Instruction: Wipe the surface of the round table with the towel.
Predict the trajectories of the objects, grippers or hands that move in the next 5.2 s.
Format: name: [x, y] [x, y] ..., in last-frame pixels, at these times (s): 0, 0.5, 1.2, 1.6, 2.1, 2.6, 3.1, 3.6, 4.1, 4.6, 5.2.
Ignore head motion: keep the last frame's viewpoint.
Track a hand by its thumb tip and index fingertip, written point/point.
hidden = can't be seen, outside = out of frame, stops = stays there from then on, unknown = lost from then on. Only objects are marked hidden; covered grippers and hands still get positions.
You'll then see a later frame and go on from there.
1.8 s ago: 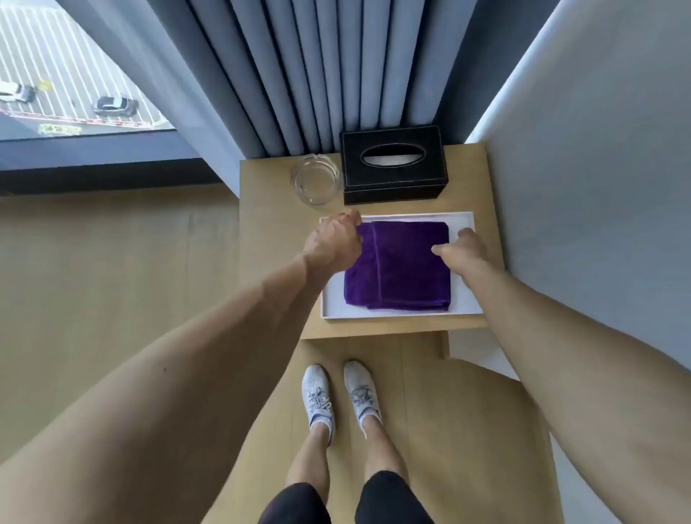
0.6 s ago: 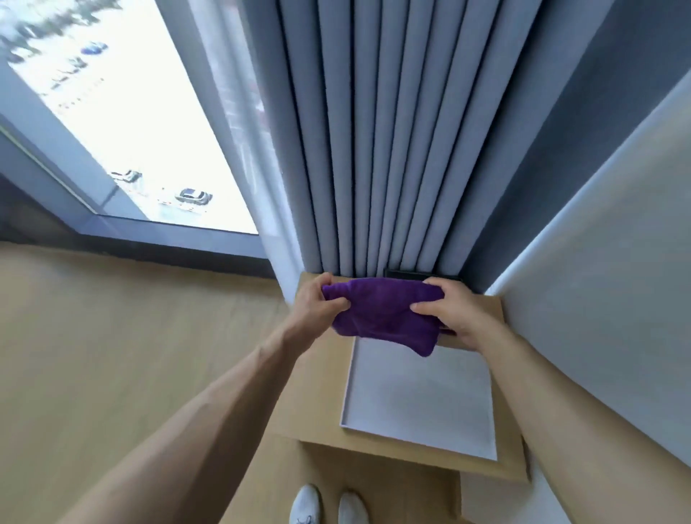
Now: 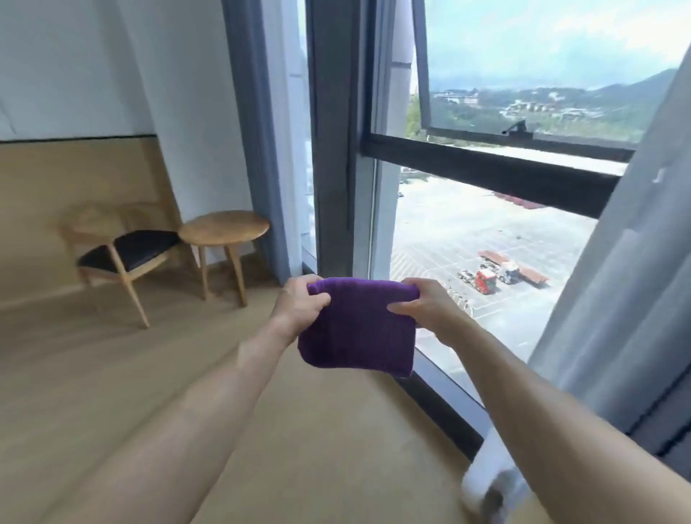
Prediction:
purple towel: [358, 325] [204, 243] [195, 202] [195, 186] [201, 187] [208, 205] [216, 235] [206, 238] [215, 240] [191, 238] [211, 238]
left hand: [322, 302]/[331, 302] [174, 230]/[178, 228] [174, 191]/[176, 189] [176, 176]/[178, 175] [188, 181]/[189, 179] [197, 201]/[199, 198] [209, 230]/[208, 227] [214, 235]/[212, 231] [225, 237]/[222, 233] [198, 234]/[194, 231] [219, 236]/[217, 233]
right hand: [392, 311]/[393, 302] [231, 230]/[231, 223] [213, 193]/[213, 188] [209, 177]/[209, 174] [214, 183]/[213, 179] [222, 202]/[221, 200] [228, 230]/[228, 224] [234, 232]/[238, 228] stops

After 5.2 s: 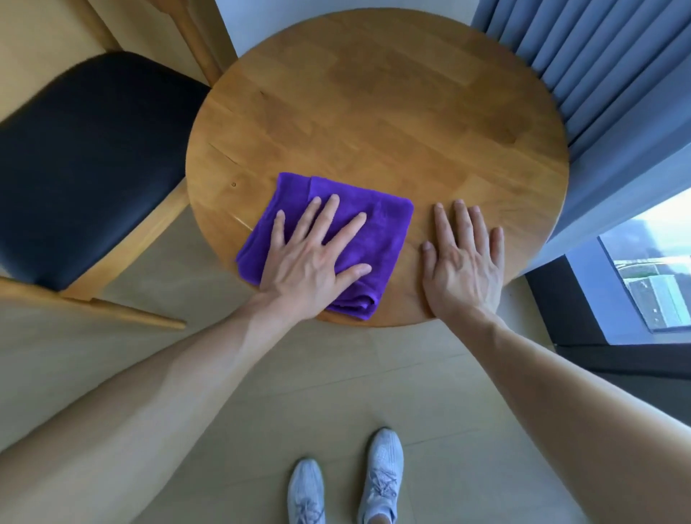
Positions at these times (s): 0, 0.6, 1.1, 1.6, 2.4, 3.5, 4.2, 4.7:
purple towel: [326, 244] [362, 207] [398, 230] [480, 201] [509, 151] [423, 151] [418, 105] [455, 56]
left hand: [365, 266]/[356, 217] [416, 219]/[392, 178] [298, 194]/[296, 173] [318, 205]/[297, 174] [348, 173]/[335, 147] [340, 175]/[323, 157] [343, 158]/[330, 150] [312, 124]/[314, 109]
right hand: [431, 241]/[445, 205] [466, 224]/[470, 192] [346, 235]/[367, 188] [434, 189]/[462, 153] [460, 139]/[484, 109] [372, 163]/[386, 122] [371, 110]/[385, 76] [408, 44]/[437, 23]

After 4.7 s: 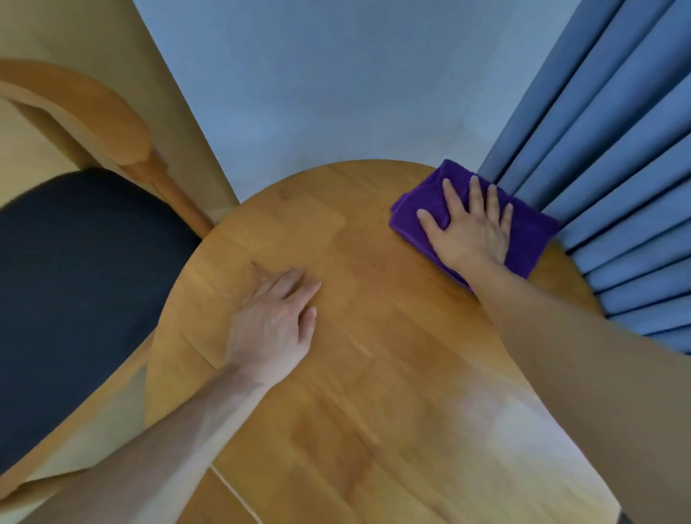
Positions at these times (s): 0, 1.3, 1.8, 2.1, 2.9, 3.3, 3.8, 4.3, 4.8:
purple towel: [473, 225] [296, 248] [271, 239] [265, 260] [199, 365] [219, 365] [293, 443] [226, 447] outside
left hand: [307, 307]/[311, 284] [219, 228]/[226, 244] [309, 222]/[295, 189] [316, 249]/[292, 214] [229, 355]/[191, 320] [260, 363]/[246, 313] [345, 475]/[347, 403] [280, 463]/[266, 397] outside
right hand: [421, 210]/[450, 183] [250, 271]/[239, 235] [389, 223]/[392, 191] [390, 225]/[393, 192] [389, 226]/[393, 194] [388, 225]/[392, 194] [388, 255]/[384, 223] [393, 331]/[386, 287] [510, 378]/[504, 318]

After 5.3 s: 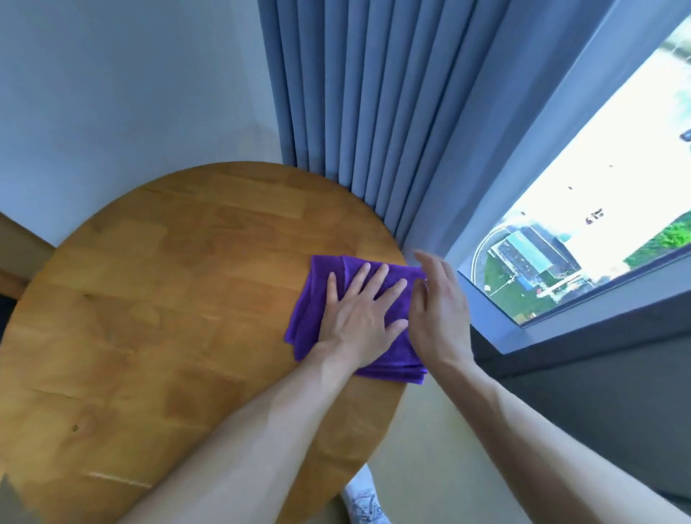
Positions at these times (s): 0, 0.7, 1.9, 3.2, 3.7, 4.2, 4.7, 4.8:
purple towel: [360, 318] [317, 272] [202, 249] [261, 197] [196, 257] [69, 395] [318, 227] [336, 232]
left hand: [404, 317]/[400, 277] [180, 296]/[175, 274] [92, 311]/[94, 298] [19, 308]/[28, 289] outside outside [155, 269]/[152, 251] [186, 262]/[182, 243]
right hand: [422, 284]/[414, 255] [276, 266]/[309, 228] [172, 263]/[156, 224] [233, 206]/[233, 178] [151, 284]/[157, 235] [36, 435]/[22, 384] [293, 239]/[297, 205] [313, 245]/[318, 211]

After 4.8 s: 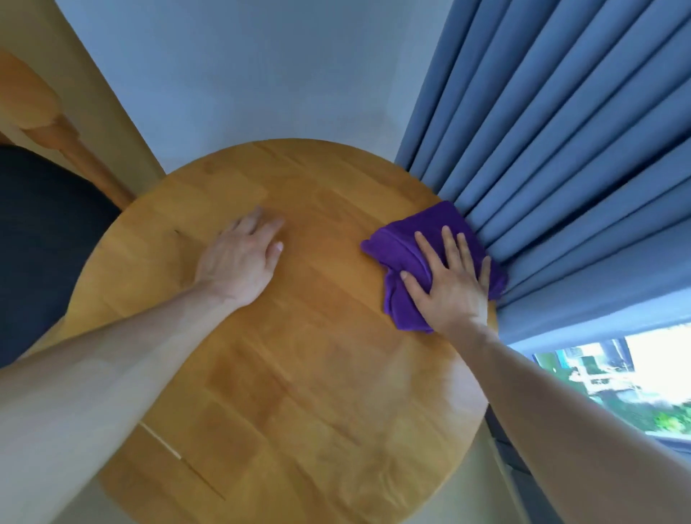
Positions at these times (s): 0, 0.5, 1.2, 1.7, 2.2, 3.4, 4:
purple towel: [434, 266] [323, 342] [300, 398] [446, 393] [277, 468] [171, 493] [135, 410]
left hand: [277, 239]/[279, 216] [198, 291]/[209, 262] [178, 352]/[195, 315] [295, 373]/[307, 334] [212, 392]/[228, 360] [224, 494]/[208, 441] [138, 386]/[75, 362]
right hand: [406, 270]/[423, 234] [271, 351]/[307, 299] [269, 424]/[282, 362] [421, 409]/[436, 359] [207, 505]/[242, 428] [315, 421]/[333, 373] [313, 420]/[333, 374]

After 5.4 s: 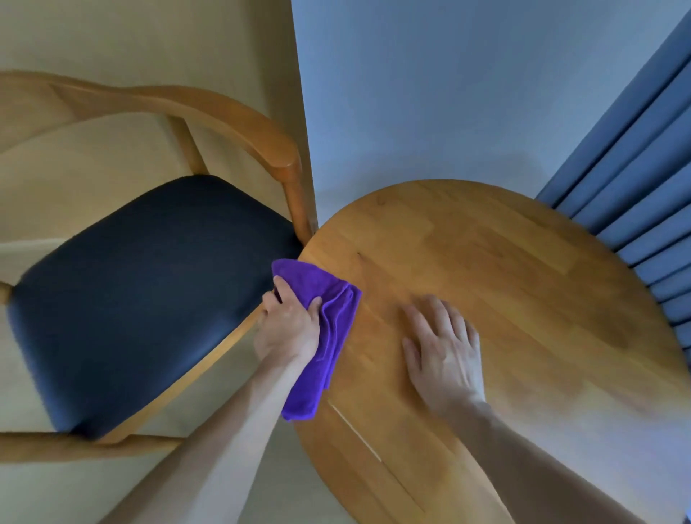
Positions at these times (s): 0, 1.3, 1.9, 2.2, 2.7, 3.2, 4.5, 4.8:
purple towel: [311, 327] [439, 196] [458, 201] [511, 208] [511, 213] [573, 250] [640, 354] [637, 344]
left hand: [315, 296]/[274, 276] [480, 200]/[464, 172] [403, 217]/[382, 196] [413, 223]/[396, 199] [419, 218]/[391, 203] [469, 218]/[433, 196] [495, 234]/[474, 212] [597, 308]/[577, 268]
right hand: [412, 341]/[412, 313] [461, 259]/[445, 239] [435, 180]/[440, 172] [490, 173]/[501, 190] [495, 179]/[504, 189] [567, 207]/[572, 231] [657, 313]/[669, 338] [647, 296]/[661, 317]

